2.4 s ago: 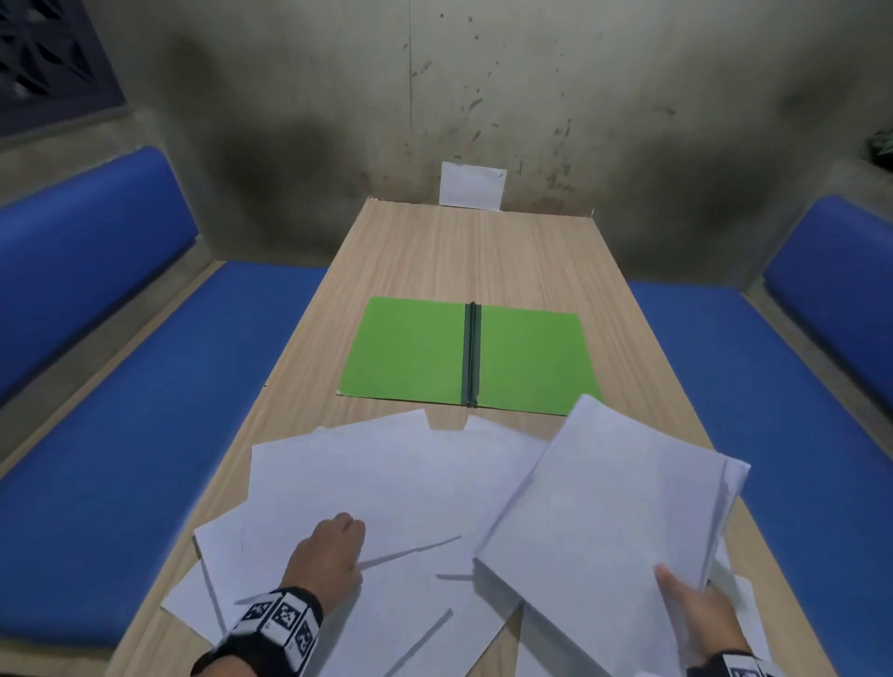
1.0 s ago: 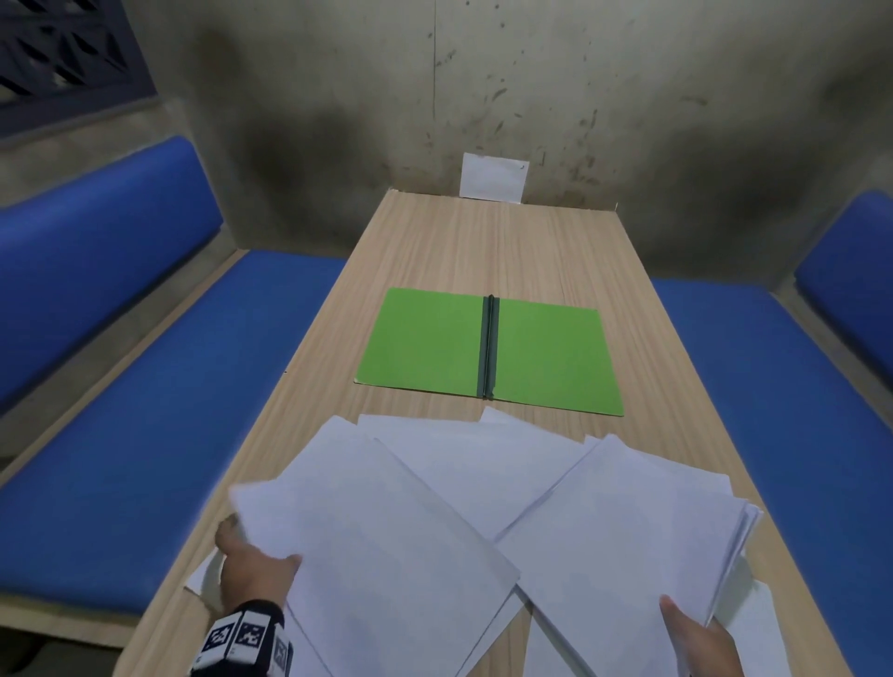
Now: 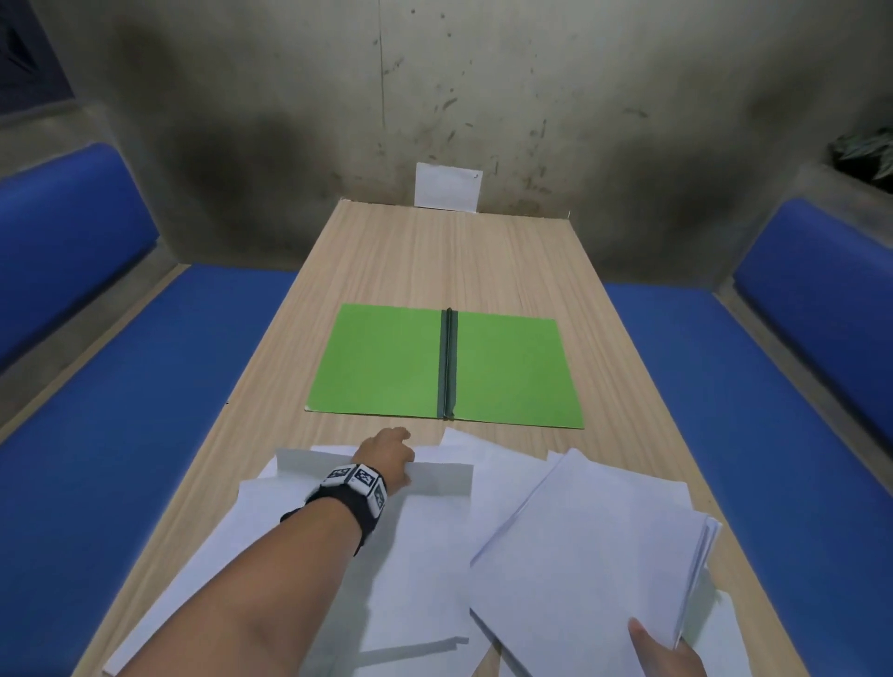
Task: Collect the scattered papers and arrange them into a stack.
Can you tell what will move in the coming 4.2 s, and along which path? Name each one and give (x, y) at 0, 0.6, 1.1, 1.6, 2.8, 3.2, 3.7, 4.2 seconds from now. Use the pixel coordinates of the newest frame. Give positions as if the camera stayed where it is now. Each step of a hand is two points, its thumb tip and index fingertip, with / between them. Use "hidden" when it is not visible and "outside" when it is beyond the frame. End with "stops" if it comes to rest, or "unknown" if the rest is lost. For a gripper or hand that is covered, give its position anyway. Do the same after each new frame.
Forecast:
stack of white papers: (558, 565) (563, 555) (562, 525) (510, 528) (463, 553) (465, 518) (492, 532) (552, 590)
left hand: (407, 476)/(407, 456) (407, 459)/(405, 449) (402, 402)/(415, 391) (427, 449)/(415, 427) (370, 434)/(373, 456) (414, 537)/(408, 516) (378, 505)/(381, 491) (257, 583)/(201, 544)

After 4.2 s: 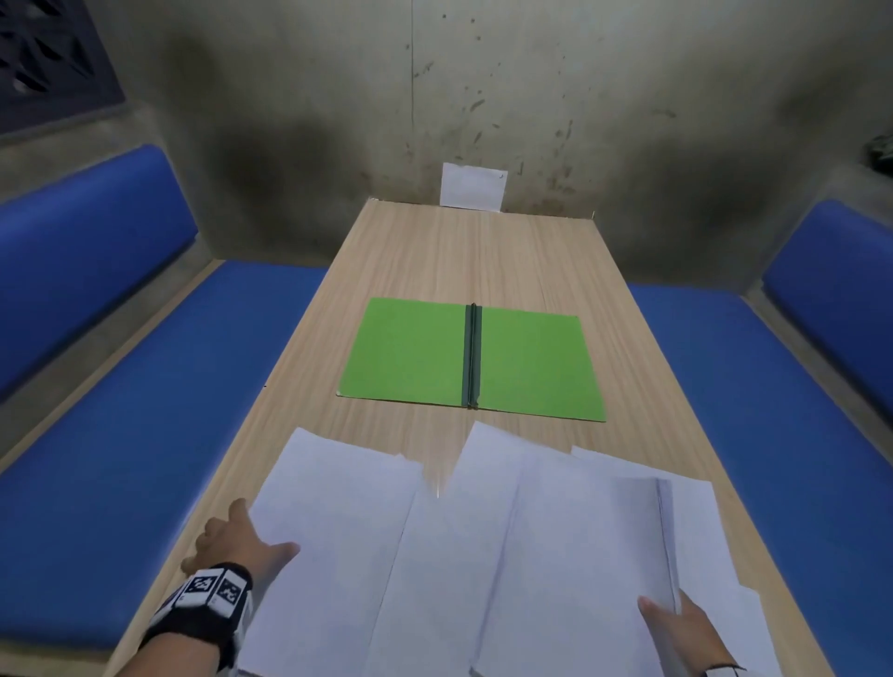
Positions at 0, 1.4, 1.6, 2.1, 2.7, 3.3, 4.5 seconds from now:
stack of white papers: (572, 572) (533, 566) (546, 555) (584, 543) (573, 567) (535, 559) (506, 562)
left hand: (295, 549)/(244, 511) (326, 491)/(335, 470) (347, 447)/(366, 428) (433, 440)/(454, 411) (469, 497)/(471, 480) (422, 448)/(424, 434) (350, 472)/(339, 447)
right hand: (642, 602)/(648, 589) (630, 608)/(629, 593) (640, 604)/(639, 588) (701, 634)/(702, 626) (681, 615)/(681, 613) (657, 615)/(663, 580) (632, 569)/(609, 551)

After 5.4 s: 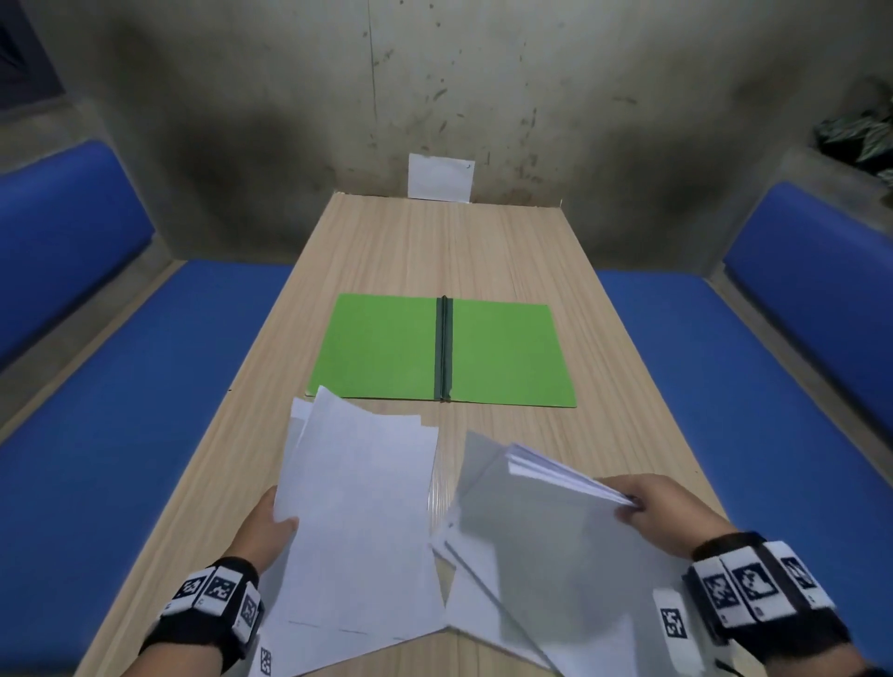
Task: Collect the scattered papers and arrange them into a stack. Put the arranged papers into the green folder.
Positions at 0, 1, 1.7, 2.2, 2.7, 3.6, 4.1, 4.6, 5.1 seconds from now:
stack of white papers: (474, 544) (460, 541) (468, 439) (473, 473) (470, 480) (466, 483) (455, 492) (462, 508) (472, 480)
left hand: (294, 519)/(290, 490) (430, 555)/(405, 525) (402, 470)/(396, 435) (414, 431)/(388, 417) (384, 400)/(377, 402) (425, 472)/(417, 442) (408, 491)/(392, 436) (457, 460)/(467, 444) (393, 458)/(387, 446)
right hand: (618, 507)/(569, 490) (526, 557)/(525, 534) (522, 483)/(521, 443) (596, 411)/(559, 399) (550, 394)/(570, 411) (514, 489)/(514, 436) (504, 499)/(504, 477) (498, 466)/(487, 462) (541, 485)/(548, 440)

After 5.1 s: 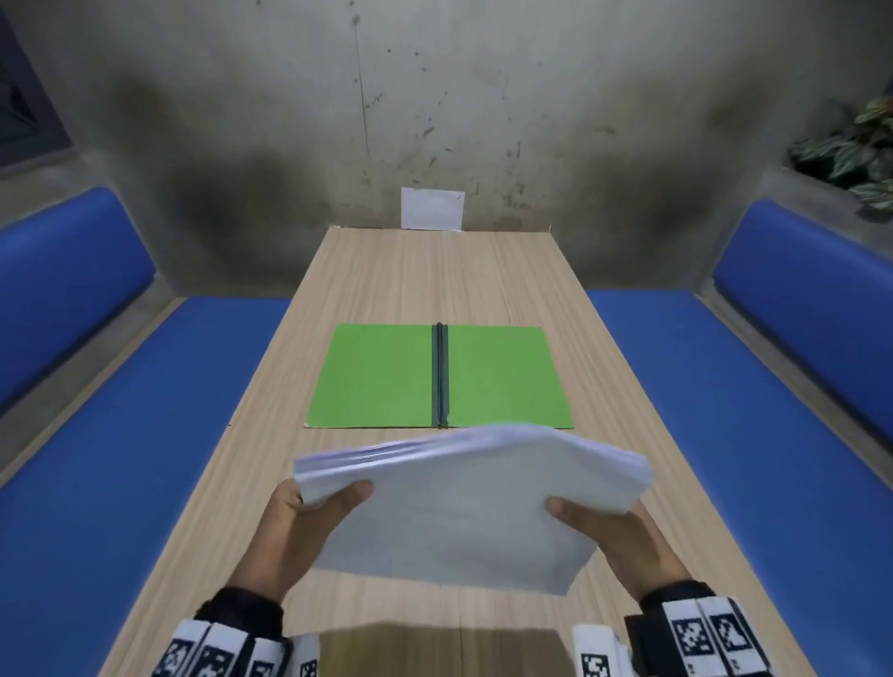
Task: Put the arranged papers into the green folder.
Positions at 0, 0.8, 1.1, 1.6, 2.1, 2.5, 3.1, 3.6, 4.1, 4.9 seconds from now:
stack of white papers: (467, 507) (462, 488) (463, 484) (459, 478) (461, 501) (459, 506) (455, 515) (481, 516) (472, 500) (470, 493)
left hand: (388, 487)/(382, 476) (379, 453)/(362, 444) (387, 452)/(356, 431) (383, 450)/(373, 475) (360, 464)/(365, 474) (400, 513)/(379, 491) (379, 525)/(372, 505) (476, 519)/(449, 435) (385, 473)/(398, 453) (405, 467)/(416, 422)
right hand: (535, 508)/(541, 463) (553, 463)/(556, 480) (547, 468)/(558, 465) (542, 490)/(546, 481) (565, 470)/(555, 489) (523, 520)/(537, 498) (534, 533)/(537, 516) (540, 503)/(533, 509) (561, 473)/(571, 452) (552, 480)/(544, 432)

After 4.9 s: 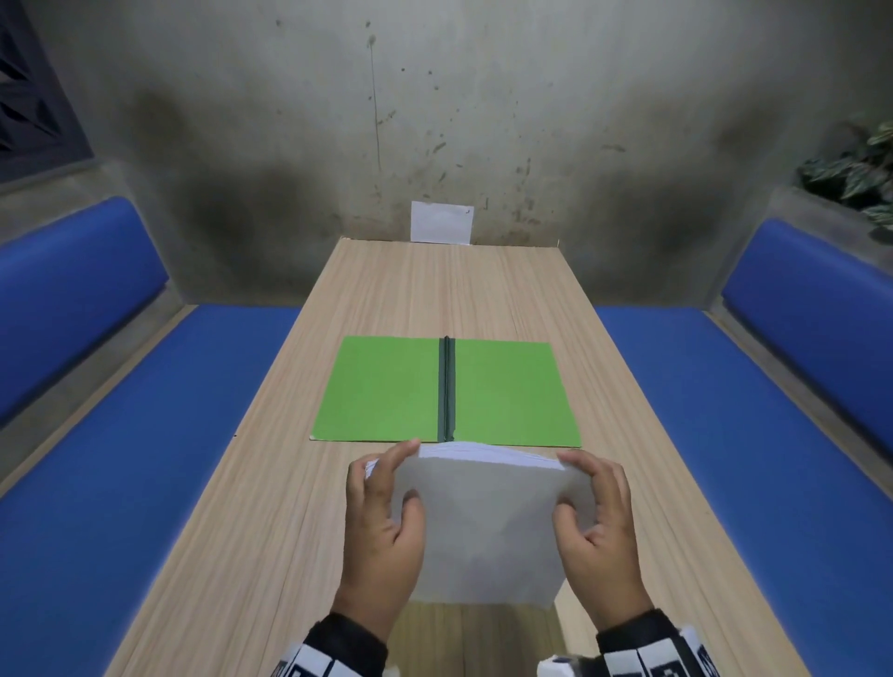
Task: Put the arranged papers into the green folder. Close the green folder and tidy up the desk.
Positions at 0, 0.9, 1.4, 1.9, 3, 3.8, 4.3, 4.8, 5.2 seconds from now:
stack of white papers: (481, 523) (487, 466) hidden hidden (525, 543) (527, 537) hidden hidden hidden
green folder: (446, 389) (446, 389) hidden hidden (441, 544) (474, 530) (539, 533) (539, 534) (534, 539)
left hand: (412, 487)/(425, 444) (440, 527)/(436, 514) unknown
right hand: (562, 505)/(554, 456) (518, 557)/(524, 525) unknown

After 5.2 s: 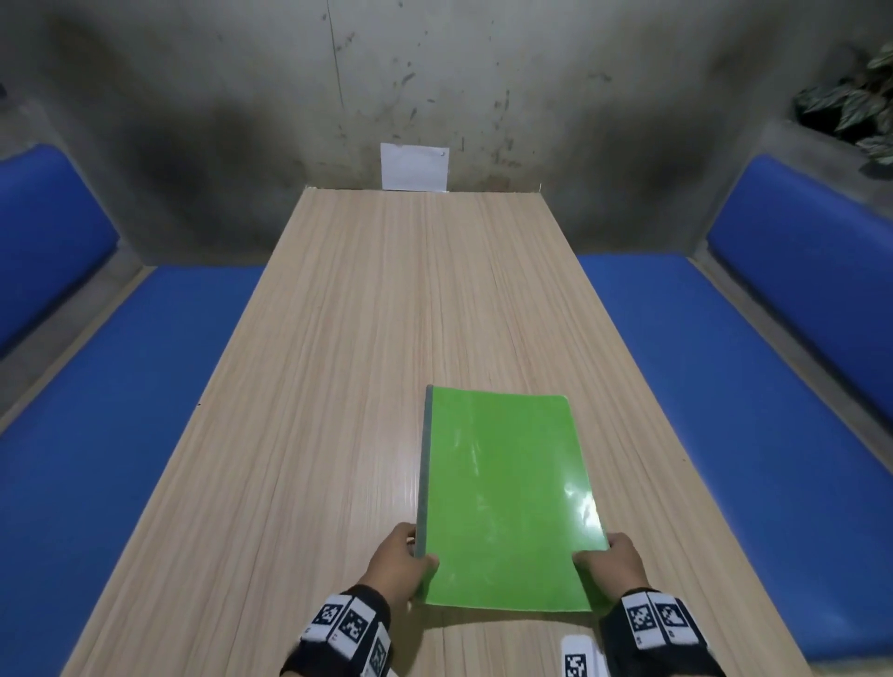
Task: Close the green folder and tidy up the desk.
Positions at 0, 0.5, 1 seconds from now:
green folder: (509, 498) (435, 441) (432, 466)
left hand: (435, 554)/(423, 527) (359, 507)/(352, 483) (356, 531)/(349, 488)
right hand: (577, 563)/(586, 553) (518, 506)/(515, 485) (506, 526)/(514, 509)

